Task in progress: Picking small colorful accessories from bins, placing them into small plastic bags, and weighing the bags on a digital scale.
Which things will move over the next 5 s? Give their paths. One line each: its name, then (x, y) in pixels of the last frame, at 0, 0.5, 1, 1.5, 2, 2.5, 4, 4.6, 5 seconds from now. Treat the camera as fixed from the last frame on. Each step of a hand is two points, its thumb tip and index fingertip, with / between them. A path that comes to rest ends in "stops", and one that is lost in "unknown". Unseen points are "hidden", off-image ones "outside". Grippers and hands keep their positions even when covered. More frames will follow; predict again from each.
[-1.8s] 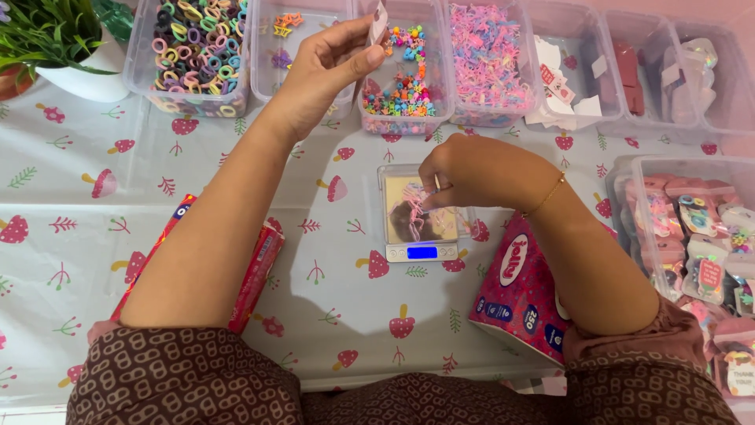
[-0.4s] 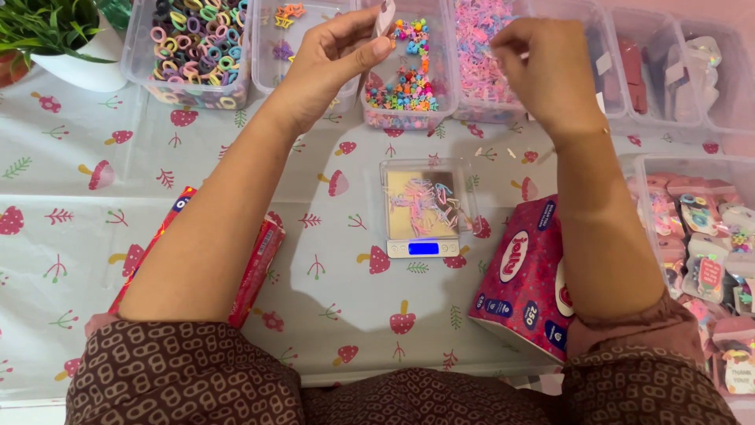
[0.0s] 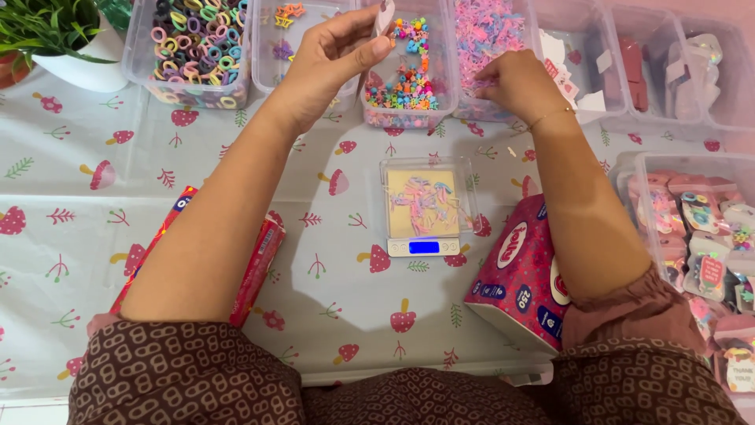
small pink plastic pouch: (382, 28) (381, 27) (378, 30) (379, 30) (377, 30) (377, 32) (409, 77) (413, 96) (419, 123)
left hand: (386, 46)/(394, 14) (386, 46)/(393, 13) (384, 45)/(394, 19) (384, 47)/(393, 20) (385, 46)/(392, 18) (385, 46)/(394, 19) (400, 110)/(412, 53) (411, 127)/(418, 106) (416, 149)/(431, 121)
right hand: (478, 94)/(478, 78) (499, 57)/(492, 55) (442, 165)/(433, 160) (429, 192)/(429, 198) (427, 190)/(430, 195) (440, 169)/(437, 171) (429, 214)/(406, 190) (429, 209)/(434, 214) (450, 155)/(445, 150)

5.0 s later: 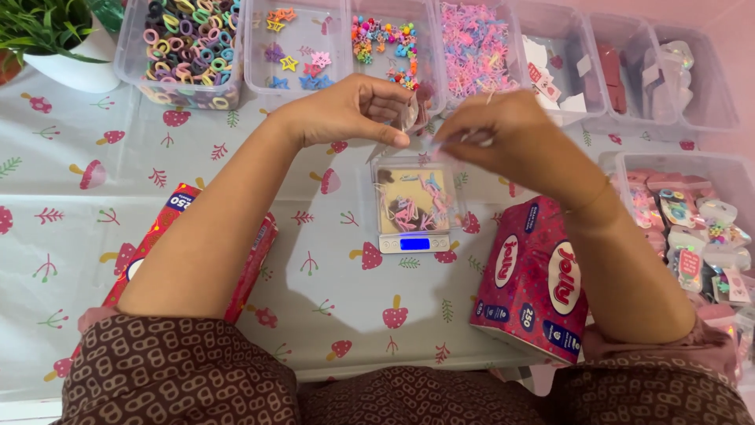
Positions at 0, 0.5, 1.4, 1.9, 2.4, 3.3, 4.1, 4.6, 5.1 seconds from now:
small pink plastic pouch: (408, 120) (416, 134) (413, 154) (416, 154) (418, 154) (415, 148) (411, 126) (414, 130) (418, 134)
left hand: (406, 145)/(420, 119) (416, 167)/(440, 130) (408, 189)/(438, 151) (406, 190)/(435, 148) (405, 185)/(433, 144) (406, 180)/(439, 139) (404, 152)/(399, 141) (405, 155)/(392, 139) (407, 157)/(414, 147)
right hand: (439, 151)/(434, 145) (437, 129)/(432, 128) (435, 152)/(427, 158) (441, 154)/(429, 154) (451, 149)/(440, 145) (441, 159)/(425, 151) (436, 209)/(423, 204) (422, 213)/(426, 219) (438, 132)/(439, 126)

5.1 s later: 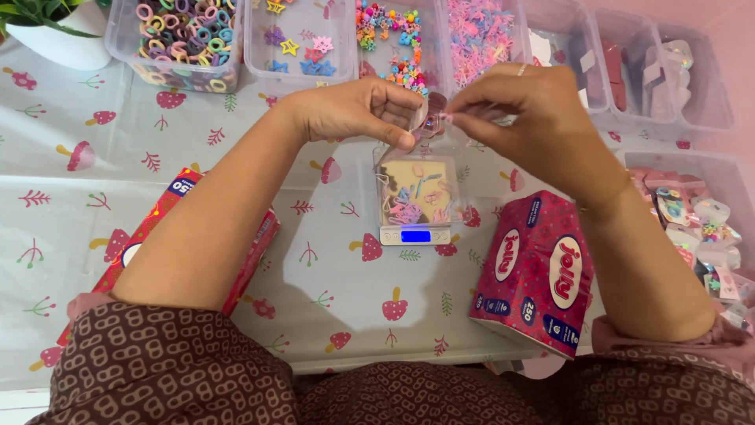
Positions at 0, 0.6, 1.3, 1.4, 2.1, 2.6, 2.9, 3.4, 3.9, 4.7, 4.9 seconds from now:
bunch of thin pastel rubber bands: (410, 204) (410, 204) (410, 204) (397, 212) (402, 208) (452, 125) (434, 130) (430, 127) (425, 136) stops
left hand: (415, 147)/(421, 137) (417, 152)/(448, 139) (414, 141)/(390, 129) (414, 143)/(391, 130) (414, 145)/(401, 137) (415, 148)/(424, 137) (417, 157)/(441, 147) (419, 157)/(440, 154) (419, 156)/(435, 153) (414, 158)/(446, 127) (417, 155)/(404, 149)
right hand: (447, 122)/(449, 116) (440, 121)/(432, 124) (416, 199)/(397, 181) (400, 219)/(381, 199) (421, 210)/(399, 208) (452, 133)/(446, 127) (430, 137)/(429, 129) (433, 136)/(440, 115) (436, 167)/(429, 142) (438, 156)/(429, 137) (440, 154)/(447, 136)

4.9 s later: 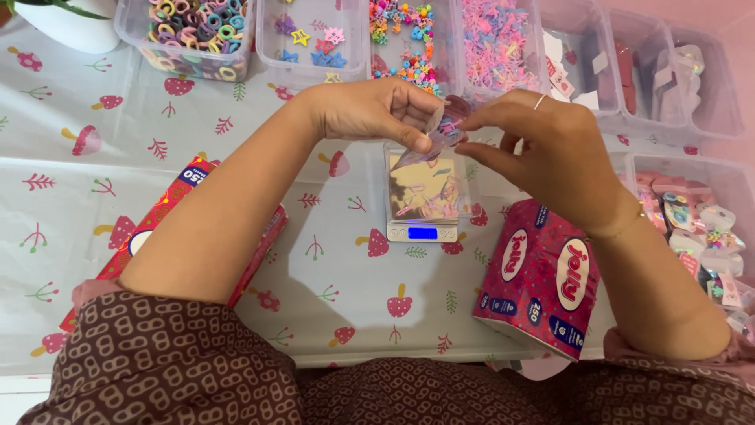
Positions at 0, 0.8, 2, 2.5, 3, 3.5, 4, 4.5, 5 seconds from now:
small pink plastic pouch: (441, 130) (443, 115) (443, 117) (444, 113) (443, 114) (443, 115) (438, 124) (433, 134) (439, 128)
bunch of thin pastel rubber bands: (446, 130) (446, 115) (448, 117) (448, 115) (448, 115) (447, 116) (446, 123) (440, 136) (448, 125)
left hand: (432, 151)/(418, 144) (432, 140)/(411, 128) (431, 140)/(455, 132) (431, 139)/(458, 129) (432, 140)/(457, 130) (431, 142)/(443, 138) (432, 145)/(460, 137) (433, 152)/(459, 148) (434, 151)/(436, 149)
right hand: (456, 150)/(464, 132) (478, 160)/(469, 157) (445, 172)/(438, 179) (426, 194)/(416, 188) (437, 206)/(417, 198) (429, 200)/(419, 199) (460, 118)/(454, 116) (451, 134)/(439, 137) (467, 123)/(465, 113)

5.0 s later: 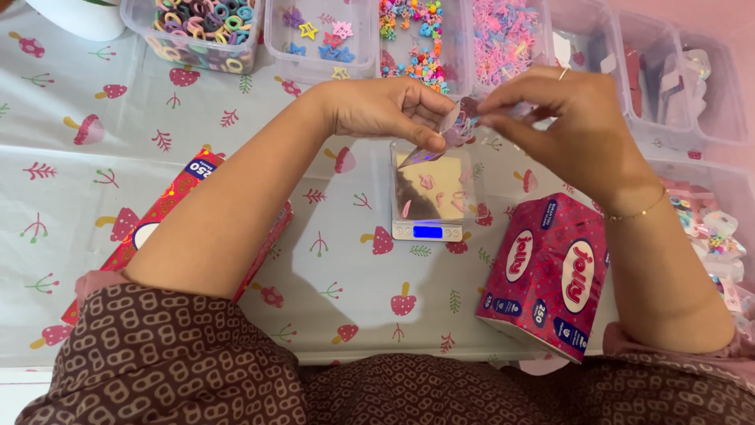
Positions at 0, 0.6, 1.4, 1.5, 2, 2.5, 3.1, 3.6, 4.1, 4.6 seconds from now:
small pink plastic pouch: (452, 126) (454, 125) (457, 113) stops
bunch of thin pastel rubber bands: (461, 124) (462, 120) (463, 116) stops
left hand: (446, 150)/(448, 148) (449, 147)/(442, 148) (447, 134)/(446, 133) (445, 131)/(428, 125) (445, 129)/(421, 122) (446, 132)/(430, 127) (446, 132)/(434, 129) (446, 134)/(434, 132) (445, 134)/(437, 131) (446, 135)/(446, 131)
right hand: (481, 122)/(479, 112) (446, 168)/(437, 156) (496, 113)/(501, 108) (493, 138)/(491, 137) (451, 198)/(450, 202) (434, 210)/(433, 196) (436, 202)/(413, 185) (421, 207)/(408, 204) (423, 200)/(416, 205) (490, 96)/(490, 95)

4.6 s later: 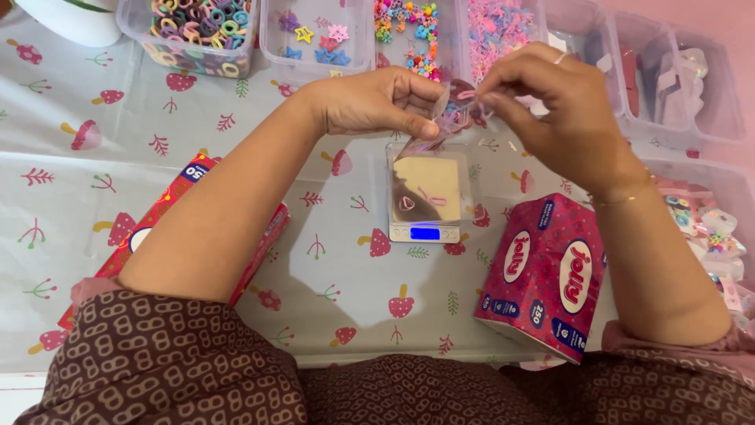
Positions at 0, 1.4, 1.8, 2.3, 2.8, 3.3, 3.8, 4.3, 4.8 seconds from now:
small pink plastic pouch: (449, 113) (450, 104) (449, 106) (450, 106) (449, 107) (448, 103) (444, 117) (441, 110) (431, 82)
bunch of thin pastel rubber bands: (455, 114) (456, 106) (455, 108) (455, 108) (453, 110) (454, 106) (455, 109) (456, 111) (439, 72)
left hand: (439, 137)/(439, 133) (441, 129)/(450, 128) (439, 128)/(449, 129) (440, 130)/(445, 131) (439, 131)/(441, 131) (441, 129)/(443, 127) (443, 133)/(453, 131) (443, 110)/(471, 110) (427, 77)/(454, 70)
right hand: (482, 98)/(482, 97) (441, 197)/(443, 202) (432, 187)/(427, 191) (426, 192)/(428, 191) (409, 211)/(400, 208) (456, 184)/(453, 188) (469, 106)/(457, 111) (446, 136)/(460, 109) (449, 72)/(437, 51)

